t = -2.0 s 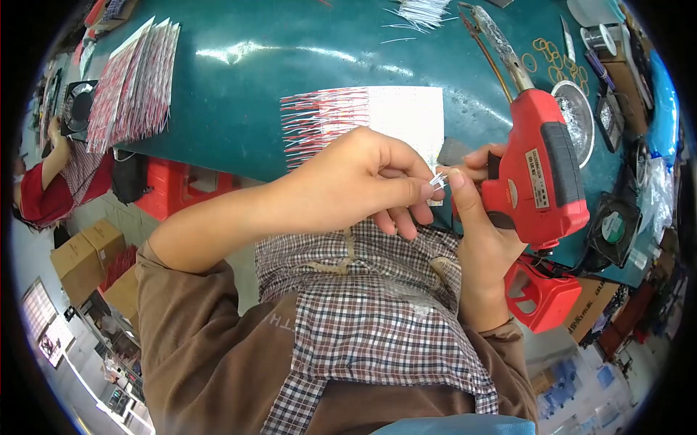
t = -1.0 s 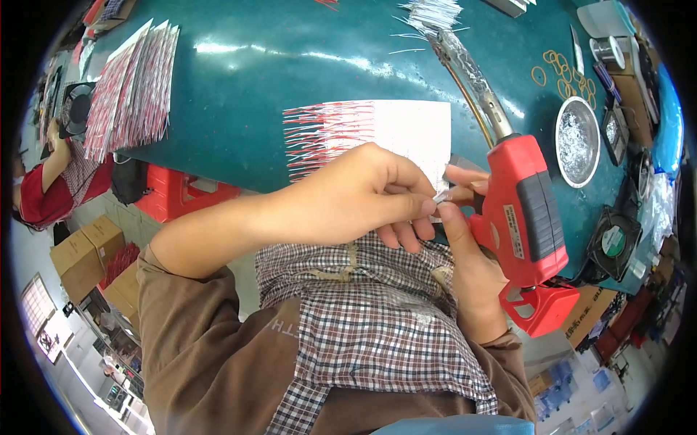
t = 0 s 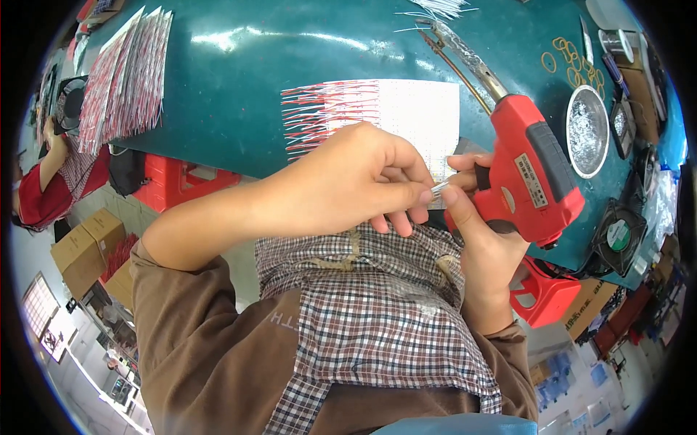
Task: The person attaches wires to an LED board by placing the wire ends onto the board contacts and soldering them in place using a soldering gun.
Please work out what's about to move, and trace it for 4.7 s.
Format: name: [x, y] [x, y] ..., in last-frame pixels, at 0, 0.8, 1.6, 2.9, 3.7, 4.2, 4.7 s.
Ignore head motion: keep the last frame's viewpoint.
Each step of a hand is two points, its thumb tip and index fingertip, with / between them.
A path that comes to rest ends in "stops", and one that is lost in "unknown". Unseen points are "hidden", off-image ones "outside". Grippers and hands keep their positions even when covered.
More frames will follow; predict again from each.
red soldering gun: [523, 144] [542, 170] [542, 217] [510, 225] [508, 232] [501, 228] [500, 228]
small bunch of white wires: [439, 188] [430, 168] hidden hidden hidden hidden hidden
left hand: [426, 194]/[428, 197] [421, 177]/[422, 182] [359, 118]/[378, 101] [362, 120]/[377, 105] [361, 130]/[386, 108] [358, 132]/[381, 109] [356, 126]/[379, 109]
right hand: [448, 191]/[475, 152] [468, 200]/[486, 164] [493, 246]/[510, 216] [469, 247]/[473, 245] [471, 257]/[479, 234] [466, 254]/[466, 249] [463, 256]/[467, 254]

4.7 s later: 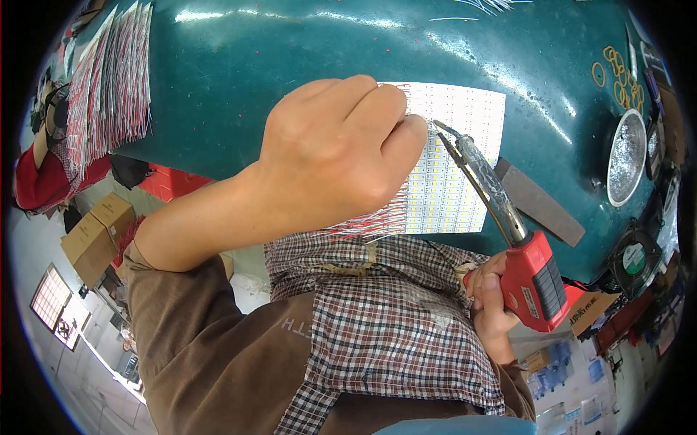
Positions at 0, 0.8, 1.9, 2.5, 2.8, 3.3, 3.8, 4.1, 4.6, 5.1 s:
red soldering gun: [525, 250] [525, 249] [526, 255] [529, 256] [530, 258] [532, 262] [537, 261] [537, 259] [522, 257] [518, 255]
small bunch of white wires: hidden hidden hidden hidden hidden [426, 130] [398, 131] hidden hidden hidden
right hand: [484, 275]/[488, 273] [485, 271]/[488, 269] [486, 276]/[486, 271] [487, 276]/[491, 277] [489, 279]/[491, 276] [489, 284]/[497, 260] [492, 284]/[501, 259] [495, 282]/[504, 259] [484, 280]/[487, 273] [480, 278]/[484, 281]

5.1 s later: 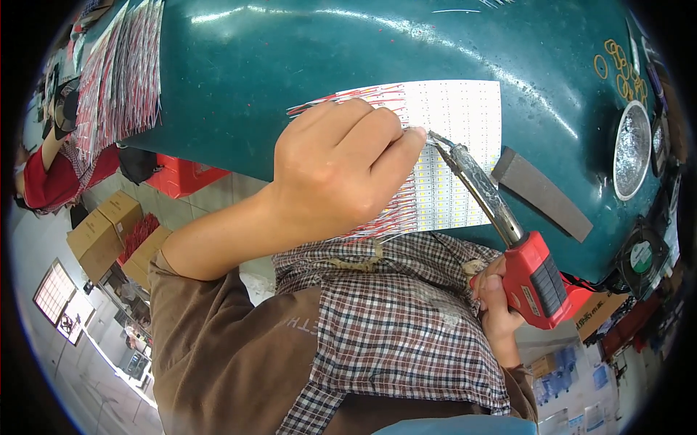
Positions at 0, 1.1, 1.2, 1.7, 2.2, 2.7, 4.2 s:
red soldering gun: [525, 250] [528, 246] [526, 244] [542, 255] [528, 256] stops
left hand: [385, 150]/[419, 128] [395, 141]/[427, 116] [394, 140]/[426, 116] [391, 142]/[424, 117] [388, 142]/[415, 129] stops

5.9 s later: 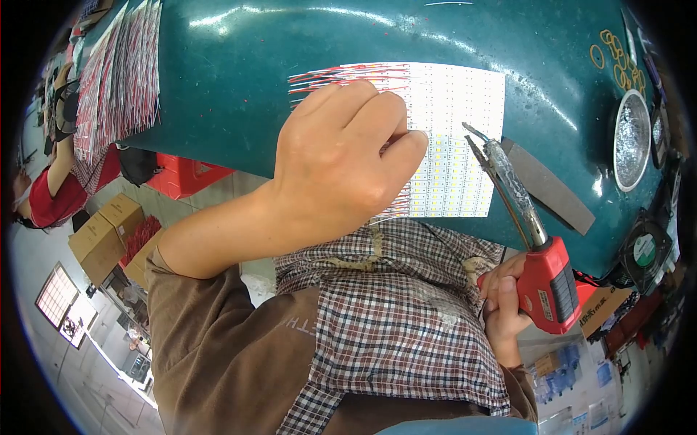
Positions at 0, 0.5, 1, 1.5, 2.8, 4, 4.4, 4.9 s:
red soldering gun: [542, 257] [575, 258] [572, 260] [531, 263] [523, 257] [634, 253] [550, 281] [522, 262]
single white wire: [449, 3] [456, 6] [422, 36] hidden hidden hidden hidden hidden
right hand: [502, 276]/[505, 277] [537, 273]/[539, 266] [535, 277]/[539, 268] [493, 284]/[497, 272] [488, 279]/[491, 276] [607, 256]/[615, 250] [507, 294]/[523, 271] [484, 285]/[486, 287]

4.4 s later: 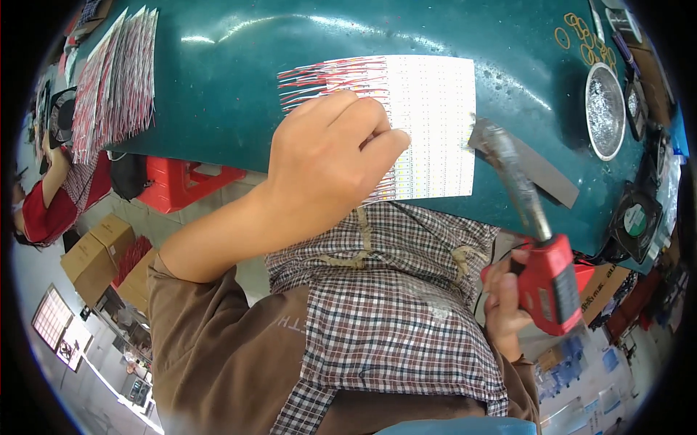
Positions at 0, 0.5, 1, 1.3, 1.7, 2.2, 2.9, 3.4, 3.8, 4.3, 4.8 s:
red soldering gun: [544, 256] [513, 242] [521, 245] [524, 248] [526, 251] [513, 251] [535, 249] [612, 206] [609, 204] [606, 208] [607, 211]
left hand: [380, 147]/[398, 137] [384, 138]/[398, 131] [381, 138]/[397, 129] [379, 137]/[395, 129] [385, 147]/[398, 138] [387, 143]/[395, 138] [386, 143]/[394, 138] [390, 90]/[395, 84] outside outside outside
right hand: [502, 274]/[516, 250] [478, 269]/[481, 271] [483, 269]/[491, 270] [486, 270]/[494, 272] [486, 275]/[489, 267] [476, 276]/[478, 273] [493, 270]/[496, 264] [581, 225]/[576, 211] [581, 221]/[574, 208] [578, 227]/[572, 214] [578, 229]/[572, 215]

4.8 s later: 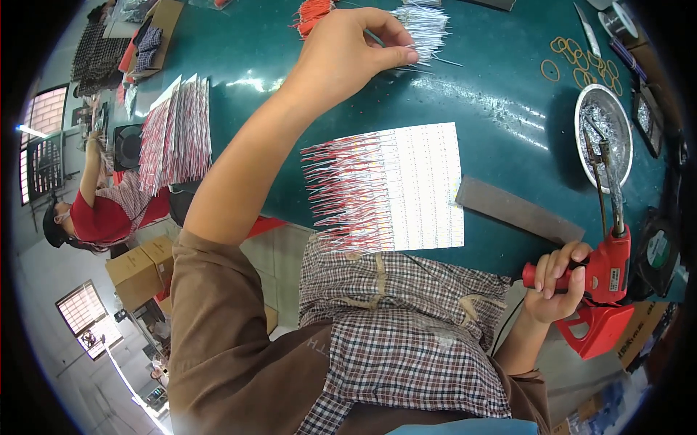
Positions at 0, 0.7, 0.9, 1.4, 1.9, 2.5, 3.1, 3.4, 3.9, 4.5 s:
red soldering gun: [612, 245] [614, 238] [613, 237] [568, 201] [537, 220] [546, 196] [538, 189] [534, 185] [522, 178] [517, 178]
small bunch of white wires: [415, 51] [401, 56] [410, 89] [458, 223] [456, 245] [467, 242] [470, 244] [467, 243] [460, 247] [452, 246]
left hand: [413, 52]/[404, 48] [391, 59]/[399, 61] [402, 98]/[411, 101] [447, 230]/[451, 227] [440, 256]/[450, 253] [455, 253]/[457, 256] [452, 253]/[454, 246] [449, 253]/[450, 246] [440, 255]/[441, 247] [427, 250]/[432, 239]
right hand: [581, 269]/[575, 255] [585, 263]/[580, 245] [580, 263]/[579, 246] [467, 238]/[526, 189] [455, 255]/[497, 215] [474, 248]/[521, 203] [473, 252]/[515, 202] [473, 249]/[511, 205] [469, 251]/[504, 195] [460, 254]/[493, 203]

